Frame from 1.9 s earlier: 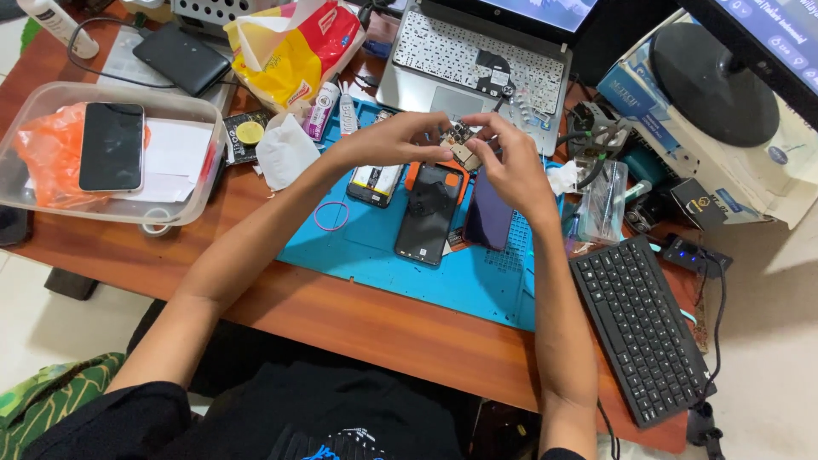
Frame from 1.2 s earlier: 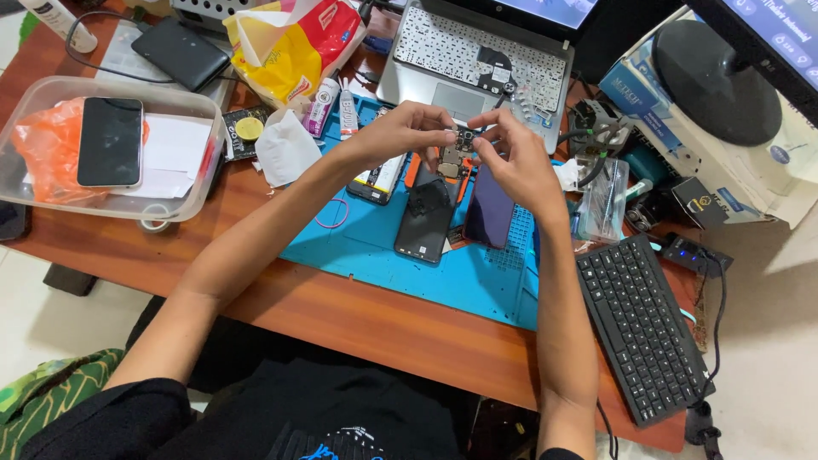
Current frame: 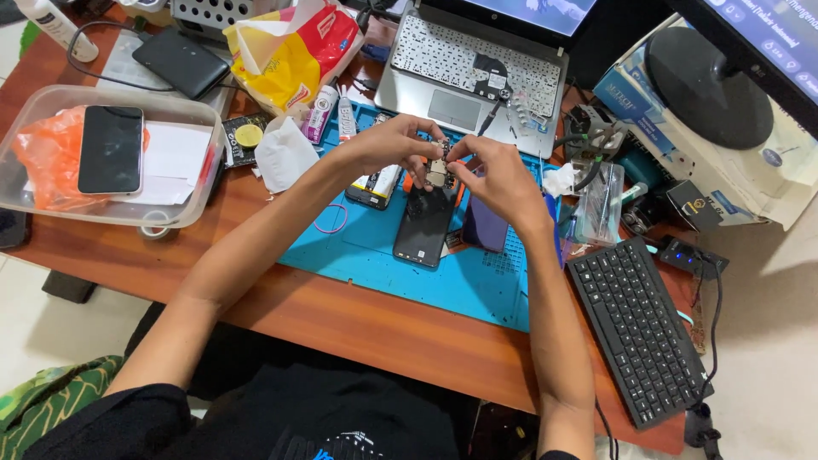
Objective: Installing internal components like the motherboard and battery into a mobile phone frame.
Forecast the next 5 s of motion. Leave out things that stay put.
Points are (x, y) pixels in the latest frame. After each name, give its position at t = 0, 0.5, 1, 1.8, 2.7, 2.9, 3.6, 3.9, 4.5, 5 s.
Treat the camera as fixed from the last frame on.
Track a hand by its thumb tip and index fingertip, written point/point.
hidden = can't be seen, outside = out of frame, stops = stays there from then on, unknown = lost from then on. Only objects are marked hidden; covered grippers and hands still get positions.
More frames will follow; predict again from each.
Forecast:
phone motherboard: (437, 167) (433, 175) (433, 172) (427, 184) (428, 179) (428, 174) (426, 183) stops
left hand: (444, 156)/(449, 149) (438, 166)/(443, 158) (438, 164)/(443, 152) (434, 179)/(440, 169) (433, 174)/(437, 163) (431, 172)/(439, 159) (430, 183)/(436, 173) stops
right hand: (452, 170)/(447, 163) (448, 181)/(445, 177) (443, 173)/(440, 169) (441, 187)/(441, 186) (435, 198)/(443, 196) (442, 189)/(450, 188) (452, 177)/(449, 174) stops

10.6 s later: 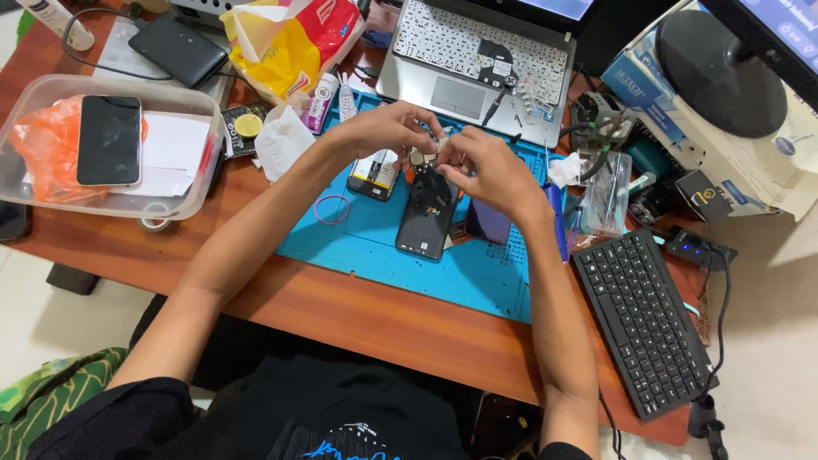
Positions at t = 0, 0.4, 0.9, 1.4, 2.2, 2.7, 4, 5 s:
phone motherboard: (426, 156) (420, 166) (420, 170) (419, 172) (418, 168) (424, 152) (443, 150) (435, 160)
left hand: (432, 148)/(441, 144) (429, 157)/(438, 157) (434, 159)/(442, 163) (430, 164)/(439, 168) (428, 158)/(439, 161) (425, 140)/(441, 140) (442, 157)/(451, 154) (434, 168)/(443, 171)
right hand: (444, 168)/(446, 167) (436, 177)/(440, 175) (434, 181)/(439, 178) (432, 185)/(439, 181) (430, 179)/(438, 178) (445, 169)/(441, 161) (461, 152)/(459, 142) (449, 172)/(452, 164)

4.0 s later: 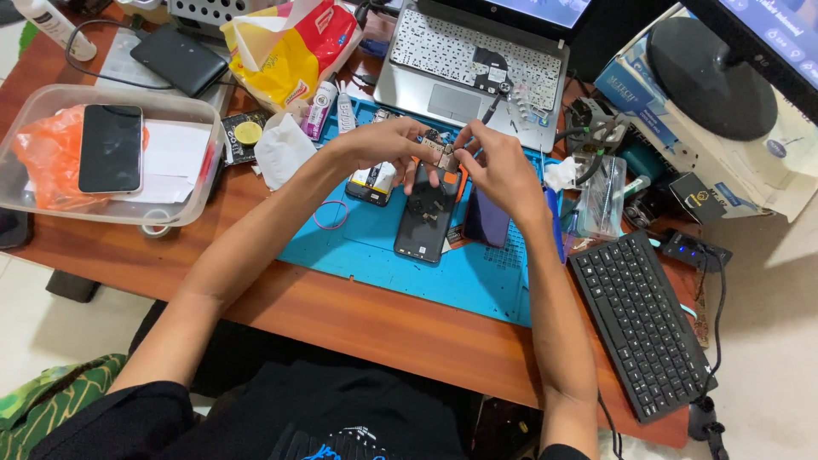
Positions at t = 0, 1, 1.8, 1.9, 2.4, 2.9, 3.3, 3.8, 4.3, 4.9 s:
left hand: (439, 160)/(448, 158) (432, 172)/(440, 175) (429, 172)/(439, 175) (429, 172)/(437, 174) (429, 173)/(436, 175) (426, 166)/(436, 168) stops
right hand: (457, 155)/(456, 146) (446, 175)/(449, 168) (443, 175)/(449, 170) (443, 174)/(448, 171) (444, 176)/(448, 173) (444, 172)/(445, 167) stops

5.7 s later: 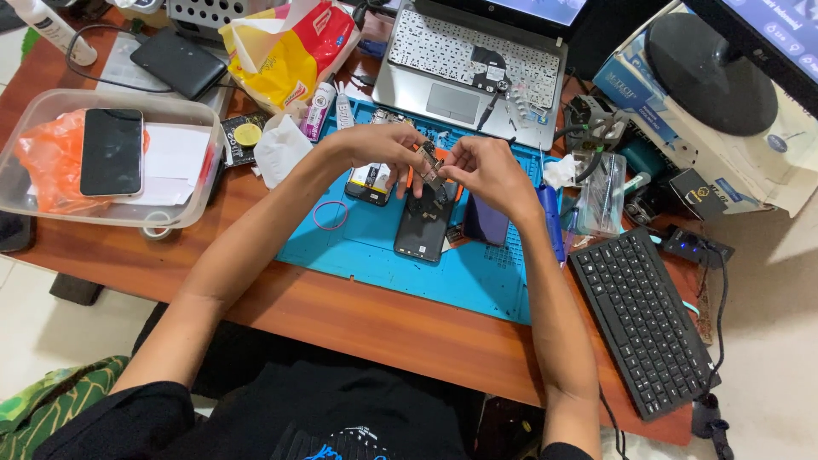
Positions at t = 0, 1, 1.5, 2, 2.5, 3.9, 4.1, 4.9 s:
phone motherboard: (429, 161) (433, 146) (429, 141) (438, 123) (439, 122) (442, 126) stops
left hand: (427, 171)/(434, 176) (430, 150)/(436, 153) (439, 115)/(444, 146) (433, 92)/(449, 126) (436, 91)/(446, 118) (441, 99)/(447, 116) stops
right hand: (439, 173)/(444, 169) (446, 157)/(454, 138) (441, 163)/(442, 131) (443, 149)/(449, 130) (448, 142)/(443, 130) (456, 147)/(447, 138) (453, 144)/(449, 137) (458, 146)/(455, 144)

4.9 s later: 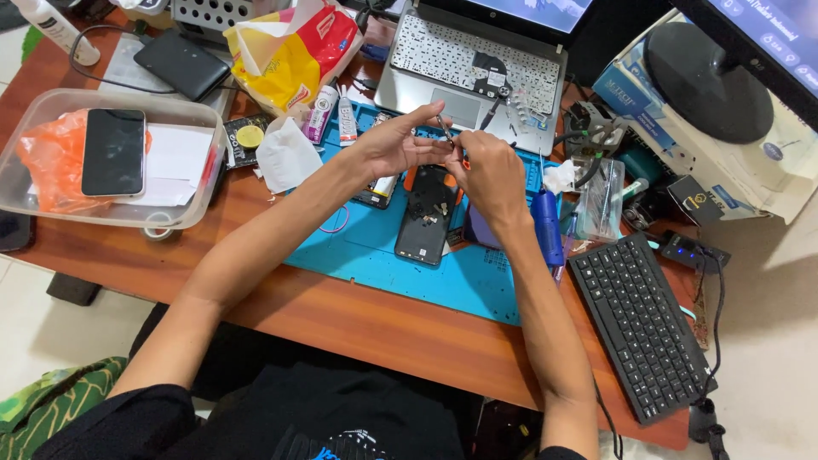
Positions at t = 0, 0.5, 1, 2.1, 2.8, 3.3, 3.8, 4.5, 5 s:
phone motherboard: (445, 130) (442, 126) (439, 122) (447, 144) (448, 142) (445, 146) (446, 142) (439, 163) (440, 156)
left hand: (438, 103)/(450, 120) (438, 96)/(452, 117) (433, 94)/(450, 111) (459, 137)/(459, 137) (460, 143)/(456, 141) (437, 148)/(451, 132) (430, 160)/(448, 124) (421, 173)/(447, 125) (422, 162)/(448, 114)
right hand: (458, 150)/(455, 148) (482, 147)/(482, 147) (459, 177)/(453, 166) (444, 165)/(452, 124) (445, 166)/(452, 129) (445, 161)/(459, 128) (445, 159)/(460, 128) (449, 181)/(452, 153) (457, 166)/(455, 155)

